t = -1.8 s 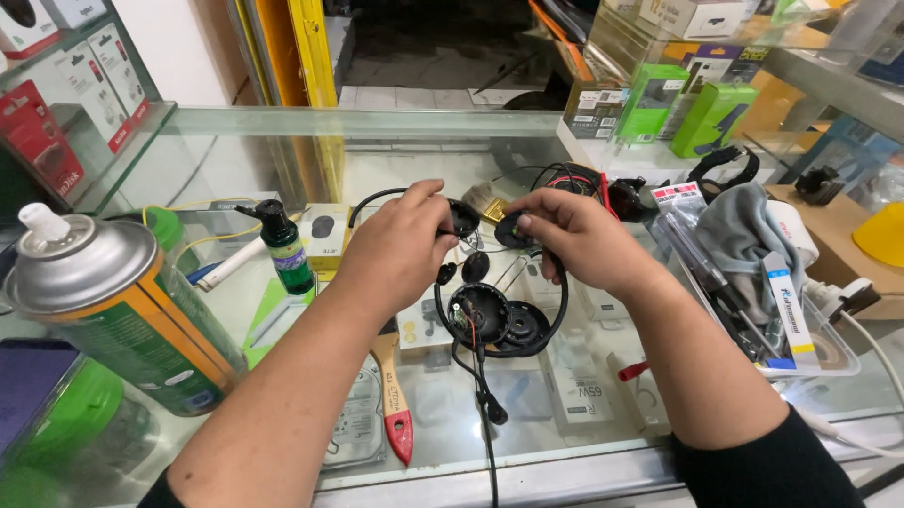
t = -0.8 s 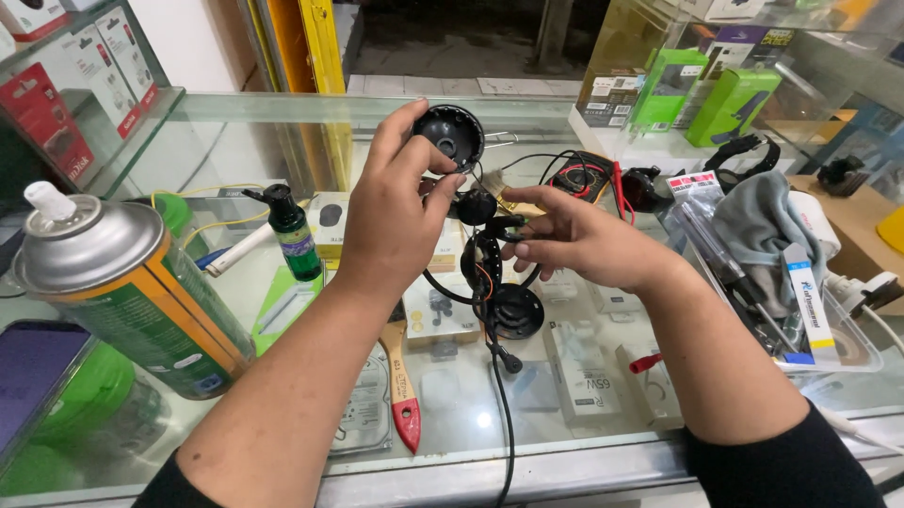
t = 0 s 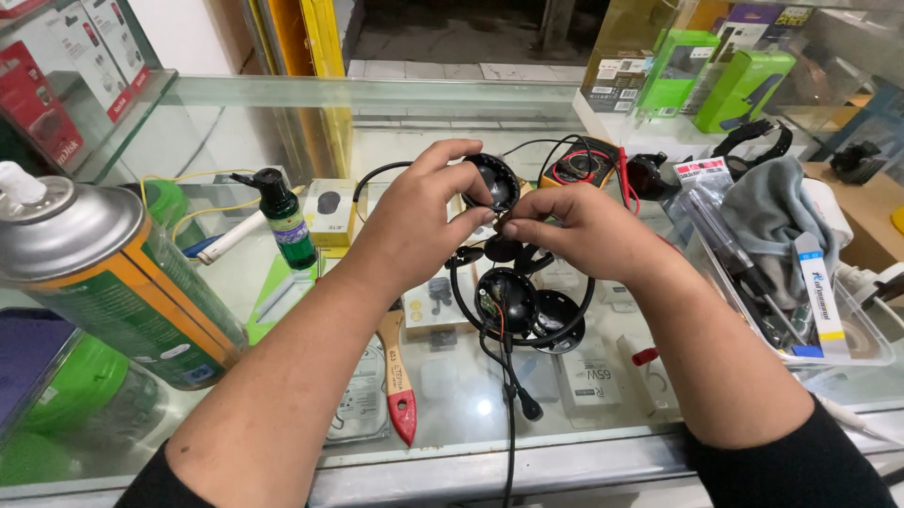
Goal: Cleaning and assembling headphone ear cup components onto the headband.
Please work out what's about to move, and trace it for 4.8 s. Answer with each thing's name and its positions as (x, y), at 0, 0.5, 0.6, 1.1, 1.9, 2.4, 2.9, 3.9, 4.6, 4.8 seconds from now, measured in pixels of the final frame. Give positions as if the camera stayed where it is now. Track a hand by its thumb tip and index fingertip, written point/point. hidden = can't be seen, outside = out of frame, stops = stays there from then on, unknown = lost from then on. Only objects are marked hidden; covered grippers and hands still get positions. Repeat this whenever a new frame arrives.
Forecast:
black disassembled wired headset: (503, 261) (518, 250) (524, 241) (523, 246) (506, 268) (500, 258) (506, 244) (512, 243) (517, 221) (507, 223)
left hand: (483, 213)/(482, 203) (466, 213)/(456, 187) (478, 228)/(466, 207) (466, 209)/(492, 206) (526, 308)/(484, 281) (446, 277)/(460, 261) (463, 227)/(488, 217) (496, 191)/(521, 151) (476, 166)/(481, 153) (464, 161)/(469, 156)
right hand: (512, 228)/(505, 231) (528, 195)/(523, 204) (534, 181)/(529, 192) (533, 191)/(528, 200) (530, 275)/(520, 261) (523, 300)/(521, 292) (572, 187)/(559, 174) (616, 135)/(610, 141) (602, 142)/(595, 131) (576, 153)/(621, 112)

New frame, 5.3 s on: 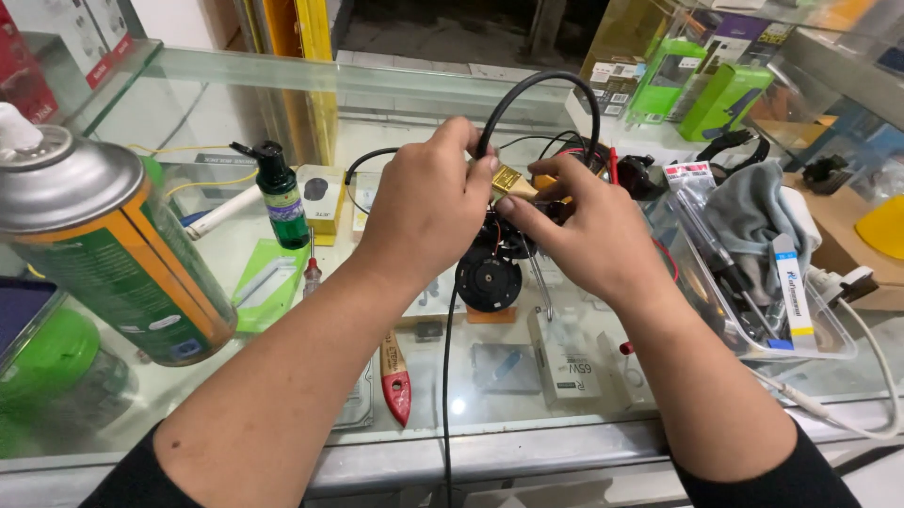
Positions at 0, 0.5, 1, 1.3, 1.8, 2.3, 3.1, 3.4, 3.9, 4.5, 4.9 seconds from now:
black disassembled wired headset: (500, 233) (544, 210) (548, 198) (548, 190) (552, 203) (546, 210) (545, 204) (543, 204) (551, 212) (540, 222) (541, 219)
left hand: (485, 160)/(485, 158) (522, 195)/(520, 191) (509, 199)/(498, 201) (506, 181)/(512, 170) (531, 190)/(536, 186) (513, 211)/(503, 196) (499, 189)/(495, 183) (504, 196)/(502, 190) (504, 246)/(518, 191) (498, 235)/(512, 241) (504, 225)/(531, 232)
right hand: (508, 204)/(530, 173) (567, 154)/(551, 186) (601, 140)/(583, 185) (608, 131)/(570, 164) (595, 150)/(558, 178) (598, 153)/(554, 195) (601, 153)/(556, 185) (599, 161)/(552, 188) (604, 151)/(547, 183) (593, 166)/(547, 183) (570, 182)/(551, 165)

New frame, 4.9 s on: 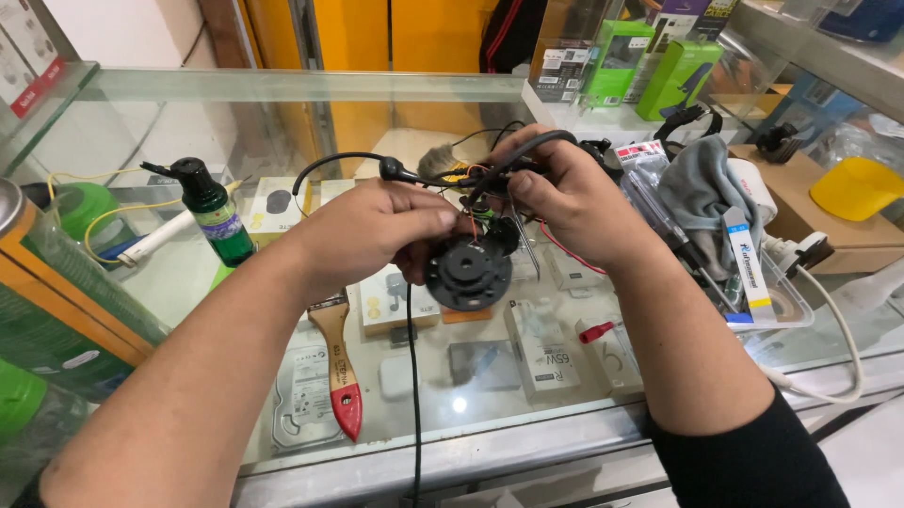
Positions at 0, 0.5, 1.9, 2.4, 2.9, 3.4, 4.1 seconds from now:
black disassembled wired headset: (483, 214) (478, 208) (469, 178) (456, 209) (454, 185) (458, 192) (488, 169)
left hand: (443, 224)/(474, 229) (438, 226)/(467, 198) (436, 172)/(429, 159) (431, 180)/(430, 168) (419, 158)/(422, 153) (431, 178)/(437, 157) (422, 166)/(419, 162)
right hand: (507, 174)/(491, 157) (511, 158)/(486, 136) (522, 156)/(490, 150) (489, 217)/(469, 185) (487, 185)/(475, 200) (487, 207)/(458, 197) (500, 163)/(495, 167)

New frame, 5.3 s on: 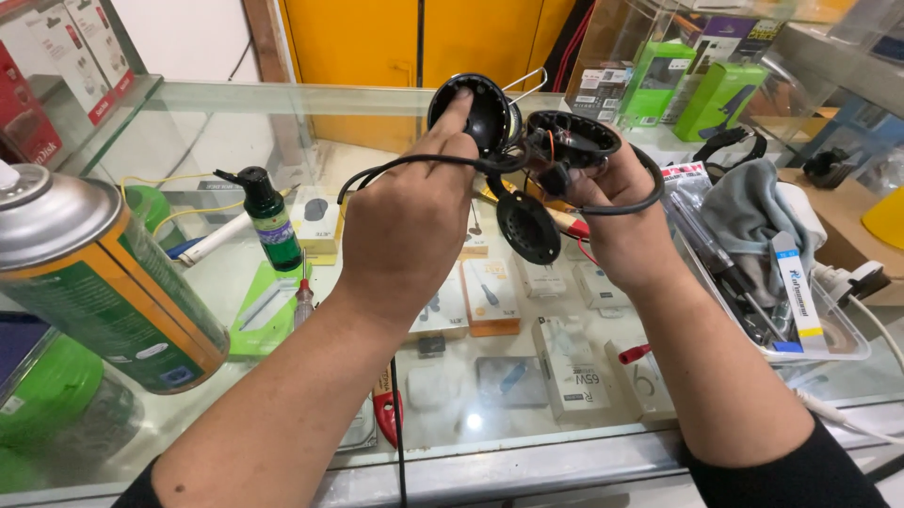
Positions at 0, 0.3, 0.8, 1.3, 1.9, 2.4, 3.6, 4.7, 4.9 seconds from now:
black disassembled wired headset: (534, 152) (536, 150) (544, 172) (542, 174) (516, 177) (515, 180) (497, 193) (507, 178) (508, 177)
left hand: (477, 154)/(467, 149) (461, 154)/(451, 152) (479, 186)/(454, 193) (470, 193)/(464, 188) (481, 186)/(476, 181) (476, 216)/(492, 164) (450, 245)/(460, 252) (470, 212)/(496, 186) (494, 209)/(483, 178)
right hand: (567, 172)/(560, 139) (563, 174)/(554, 144) (566, 181)/(560, 142) (563, 180)/(550, 139) (535, 199)/(536, 145) (537, 198)/(527, 154) (532, 214)/(518, 152) (530, 189)/(531, 128) (533, 189)/(535, 126)

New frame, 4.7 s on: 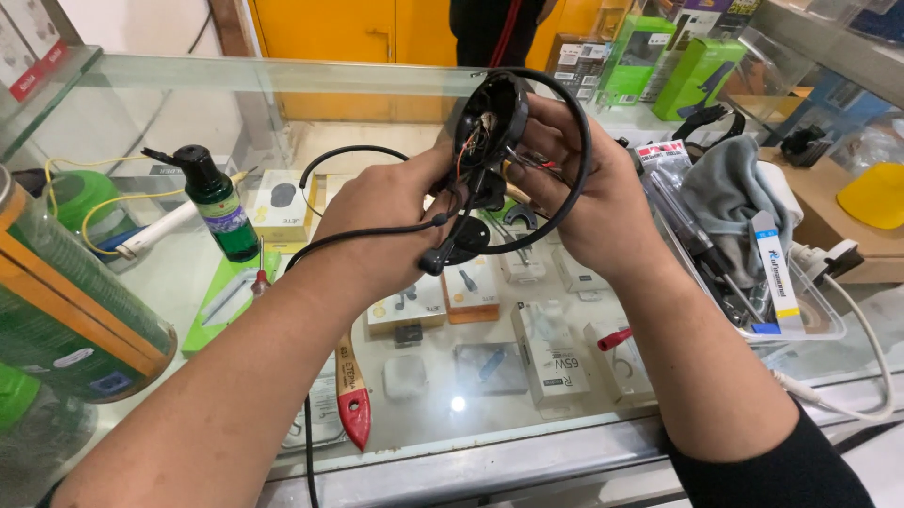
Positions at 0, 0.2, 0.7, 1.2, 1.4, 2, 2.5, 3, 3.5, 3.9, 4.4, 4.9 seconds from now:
black disassembled wired headset: (483, 158) (484, 157) (485, 155) (500, 153) (527, 134) (531, 147) (492, 183) (495, 192) (475, 197) (473, 201) (473, 211) (493, 193)
left hand: (444, 195)/(472, 167) (470, 193)/(457, 159) (460, 178)/(475, 193) (533, 260)/(488, 239) (567, 305)/(528, 227) (466, 178)/(449, 103) (472, 146)/(485, 151) (476, 159)/(488, 137) (450, 161)/(459, 148) (445, 160)/(453, 141) (439, 156)/(454, 138) (438, 179)/(444, 185)
right hand: (508, 170)/(508, 103) (511, 170)/(513, 100) (512, 171)/(514, 98) (527, 152)/(529, 85) (543, 145)/(532, 91) (542, 139)/(532, 87) (507, 195)/(491, 132) (513, 215)/(498, 170) (556, 163)/(542, 129) (506, 194)/(502, 197) (498, 211)/(491, 173) (531, 179)/(524, 139)

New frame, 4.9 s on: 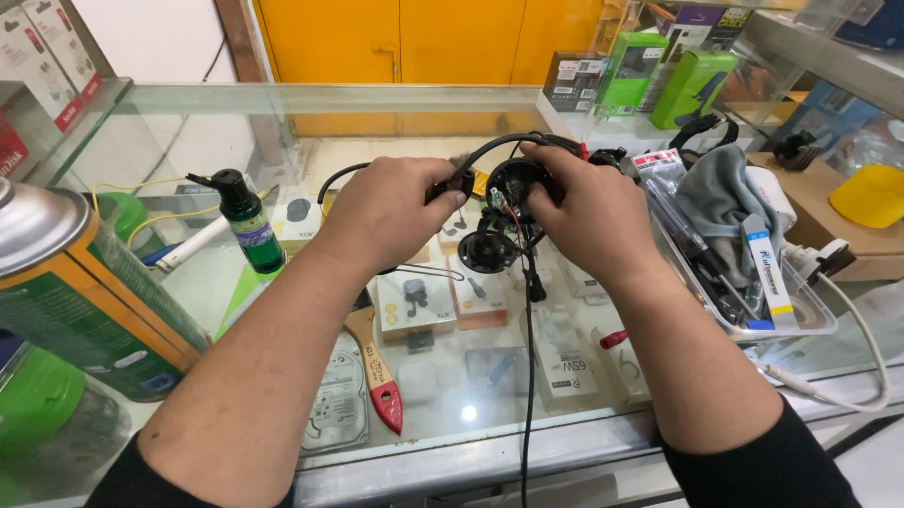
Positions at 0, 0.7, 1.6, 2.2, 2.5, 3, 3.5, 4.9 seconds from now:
black disassembled wired headset: (501, 205) (477, 221) (540, 220) (520, 237) (509, 241) (504, 250) (488, 256) (497, 258)
left hand: (451, 194)/(456, 199) (448, 162)/(459, 170) (449, 181)/(478, 172) (418, 210)/(441, 190) (473, 136)/(473, 81) (492, 137)/(501, 129) (480, 143)/(491, 141) (475, 133)/(485, 135)
right hand: (537, 191)/(528, 154) (542, 183)/(536, 103) (625, 112)/(619, 104) (592, 133)/(575, 135) (571, 148)/(558, 147) (575, 168)/(558, 155) (531, 199)/(525, 191) (548, 184)/(524, 165)

